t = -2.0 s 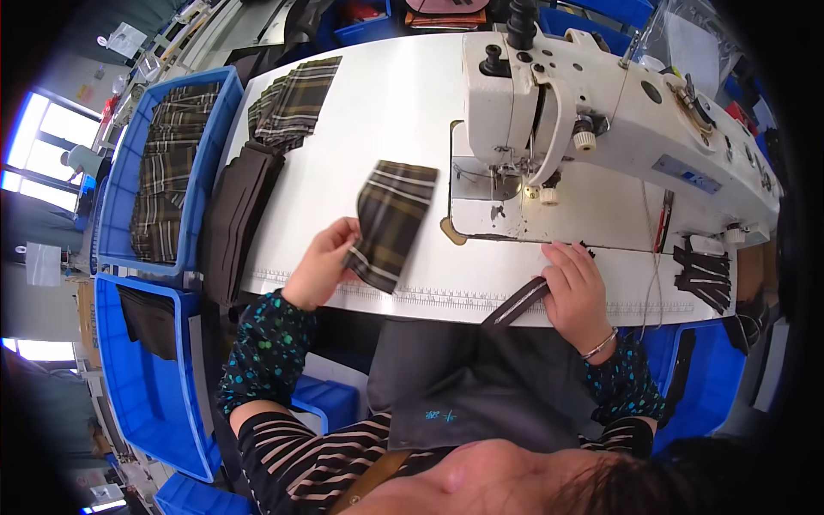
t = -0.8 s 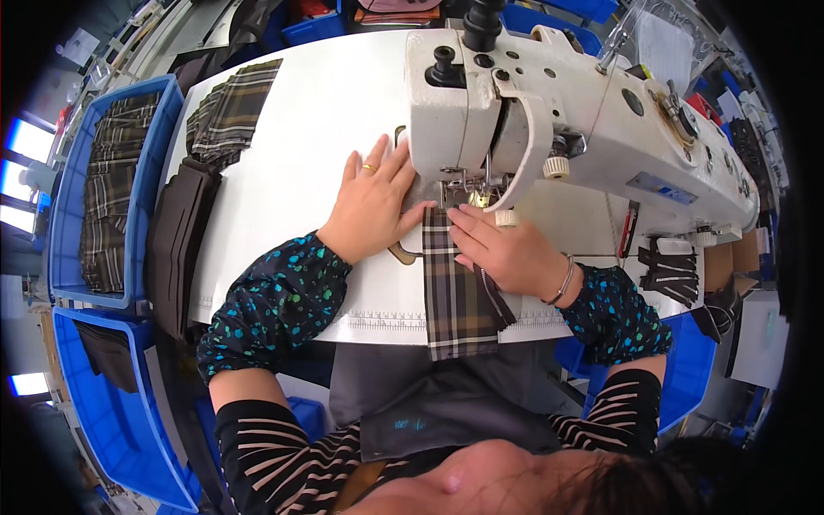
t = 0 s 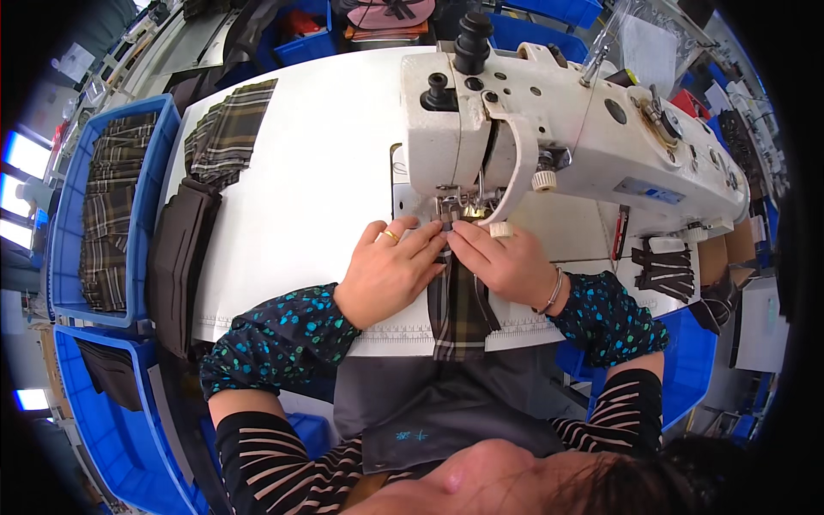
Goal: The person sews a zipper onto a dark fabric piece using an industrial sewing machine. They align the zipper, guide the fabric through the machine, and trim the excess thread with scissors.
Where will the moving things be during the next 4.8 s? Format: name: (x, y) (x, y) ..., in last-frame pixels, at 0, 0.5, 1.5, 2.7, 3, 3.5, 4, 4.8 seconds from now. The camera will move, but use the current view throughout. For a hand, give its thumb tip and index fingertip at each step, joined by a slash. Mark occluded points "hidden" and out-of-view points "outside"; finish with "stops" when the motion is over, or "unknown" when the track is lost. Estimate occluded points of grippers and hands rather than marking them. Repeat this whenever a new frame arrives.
plaid fabric piece: (458, 288) (455, 288) (458, 266) (460, 304) (456, 303) (457, 302) (460, 289) (471, 289)
dark zipper: (485, 304) (482, 307) (498, 291) (450, 254) (451, 280) (453, 282) stops
left hand: (433, 267)/(443, 234) (433, 269)/(441, 232) (419, 356)/(438, 333) (437, 290)/(435, 243) (432, 293)/(435, 233) (431, 294)/(436, 239) (434, 293)/(439, 238) (428, 295)/(449, 272)
right hand: (467, 260)/(461, 237) (464, 262)/(459, 247) (468, 351)/(458, 335) (463, 284)/(450, 263) (459, 285)/(447, 262) (466, 269)/(451, 242) (470, 271)/(455, 229) (467, 270)/(453, 242)

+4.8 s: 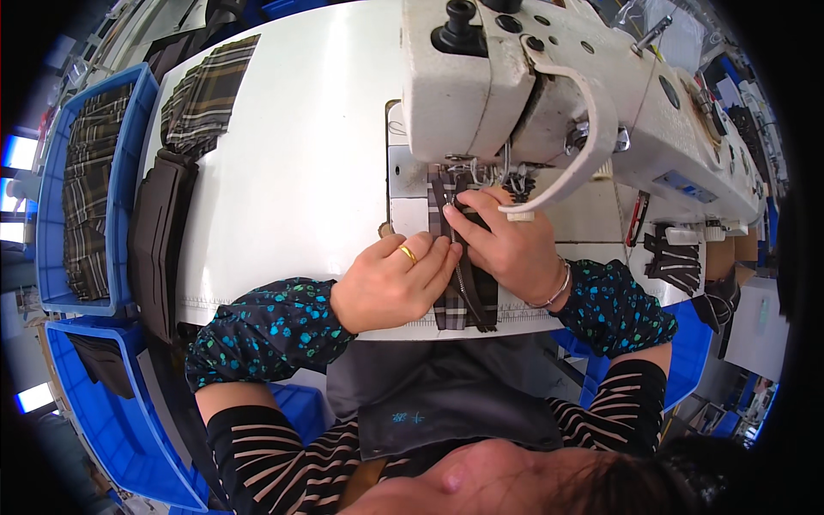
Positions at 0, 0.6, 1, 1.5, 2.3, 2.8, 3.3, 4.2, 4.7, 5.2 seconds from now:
plaid fabric piece: (474, 268) (472, 271) (471, 270) (474, 273) (480, 287) (481, 290) (484, 277) (479, 243) (481, 240) (477, 269)
dark zipper: (461, 260) (458, 258) (455, 256) (454, 254) (453, 256) (454, 256) (463, 250) (447, 235) (449, 235) (448, 244)
left hand: (427, 272)/(451, 248) (440, 272)/(450, 203) (430, 277)/(440, 215) (447, 284)/(432, 198) (445, 293)/(433, 204) (444, 292)/(434, 201) (449, 282)/(440, 192) (426, 313)/(448, 287) (440, 316)/(451, 289) (445, 326)/(453, 293)
right hand: (470, 245)/(455, 214) (469, 251)/(460, 215) (470, 242)/(459, 210) (473, 247)/(449, 199) (475, 259)/(453, 204) (476, 259)/(452, 200) (479, 250)/(461, 194) (453, 338)/(450, 317) (452, 337)/(455, 321) (460, 255)/(466, 220)

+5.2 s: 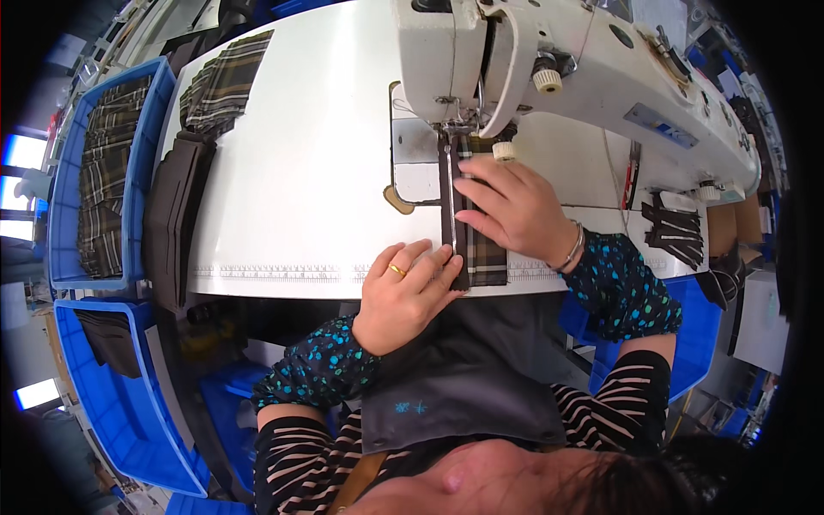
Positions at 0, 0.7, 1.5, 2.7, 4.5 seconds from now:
plaid fabric piece: (479, 234) (476, 216) (486, 257) (490, 262) (492, 261)
dark zipper: (451, 210) (453, 210) (460, 215) (455, 249) (454, 220)
dark fabric panel with slit: (175, 215) (179, 192) (415, 226) (418, 250) (414, 225)
left hand: (449, 294)/(456, 258) (175, 223)/(168, 222) (456, 263)/(466, 217) (435, 198)/(446, 152) (434, 201)/(442, 166)
right hand: (462, 220)/(466, 186) (464, 239)/(455, 175) (464, 242)/(465, 189) (470, 238)/(472, 201) (473, 243)/(467, 196)

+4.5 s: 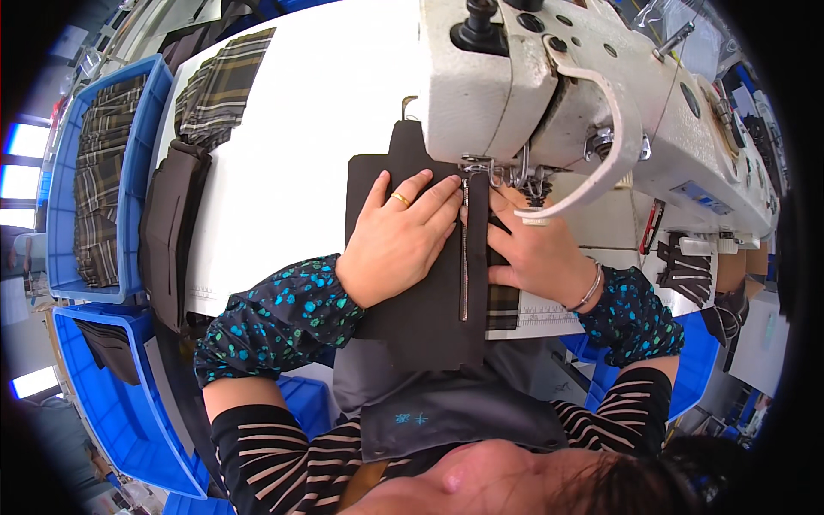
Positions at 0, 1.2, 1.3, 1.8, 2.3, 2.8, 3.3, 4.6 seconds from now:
plaid fabric piece: (501, 296) (504, 280) (503, 281) (505, 243) (506, 248) (505, 246) (505, 246) (507, 295)
dark fabric panel with slit: (422, 257) (424, 253) (423, 256) (418, 241) (421, 238) (418, 238) (418, 237) (424, 245)
left hand: (444, 231)/(455, 193) (448, 222)/(456, 187) (447, 222)/(456, 186) (435, 345)/(456, 305) (429, 314)/(444, 299) (435, 345)/(458, 320) (435, 345)/(457, 318) (453, 277)/(465, 190)
right hand: (483, 274)/(480, 226) (474, 254)/(474, 195) (473, 254)/(473, 197) (502, 317)/(507, 306) (481, 331)/(473, 315) (470, 339)/(495, 341) (469, 343)/(491, 345) (476, 282)/(470, 214)

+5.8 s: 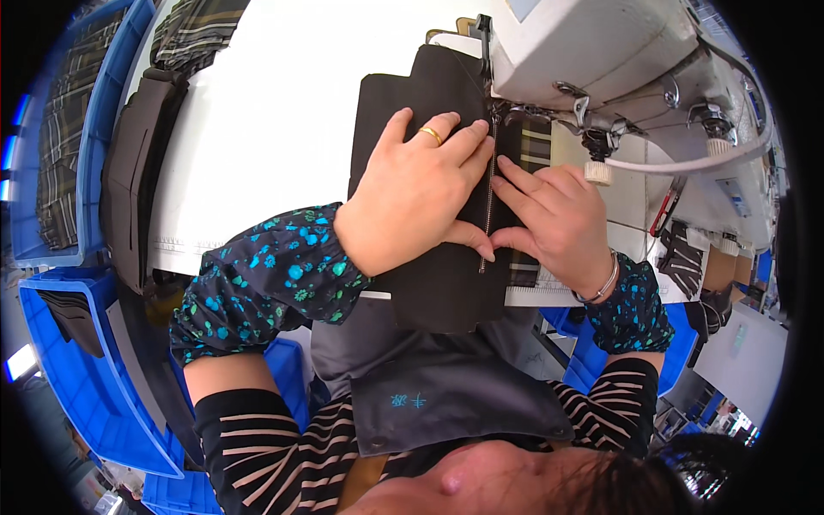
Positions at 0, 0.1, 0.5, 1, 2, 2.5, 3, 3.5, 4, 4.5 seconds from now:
plaid fabric piece: (525, 268) (525, 268) (524, 251) (526, 205) (518, 253) (517, 247) (516, 243) (516, 253) hidden hidden
dark zipper: (489, 193) (489, 193) (488, 192) (482, 188) (478, 194) (476, 189) (476, 181) (476, 180) (474, 167) (475, 160)
dark fabric panel with slit: (431, 193) (431, 193) (434, 191) (435, 188) (436, 194) (436, 191) (434, 186) (433, 183) (438, 159) (441, 136)
left hand: (473, 241)/(487, 137) (474, 243)/(488, 138) (474, 246)/(486, 140) (474, 245)/(481, 137) (462, 247)/(474, 150) (460, 243)/(474, 146) (468, 238)/(471, 140) (461, 245)/(472, 159) (463, 230)/(474, 146) (468, 208)/(474, 127)
right hand: (498, 246)/(500, 180) (500, 246)/(500, 181) (504, 229)/(509, 176) (601, 124)/(593, 119) (485, 228)/(491, 155) (486, 220)/(493, 154) (485, 214)/(493, 150) (486, 231)/(498, 157) (484, 233)/(489, 153) (483, 209)/(501, 159)

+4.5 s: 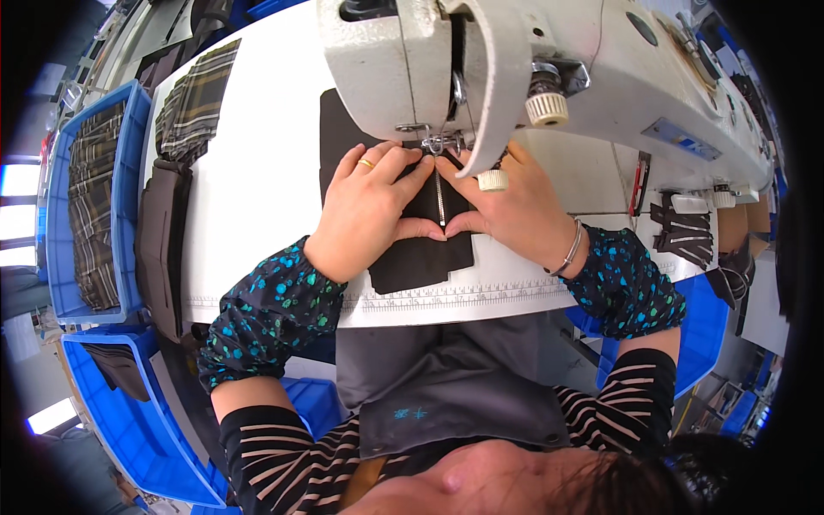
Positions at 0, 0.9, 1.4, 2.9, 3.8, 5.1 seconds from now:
dark zipper: (439, 191) (438, 187) (438, 175) (439, 170) (433, 150) hidden
dark fabric panel with slit: (399, 178) (398, 174) (397, 152) (394, 153) (375, 130) (370, 128)
left hand: (436, 236)/(426, 162) (429, 240)/(428, 179) (430, 215)/(426, 161) (437, 250)/(430, 199) (437, 205)/(432, 164) (432, 198)/(427, 159)
right hand: (453, 233)/(459, 184) (455, 249)/(449, 196) (455, 228)/(458, 186) (458, 248)/(448, 196) (493, 176)/(478, 165) (452, 210)/(450, 166)

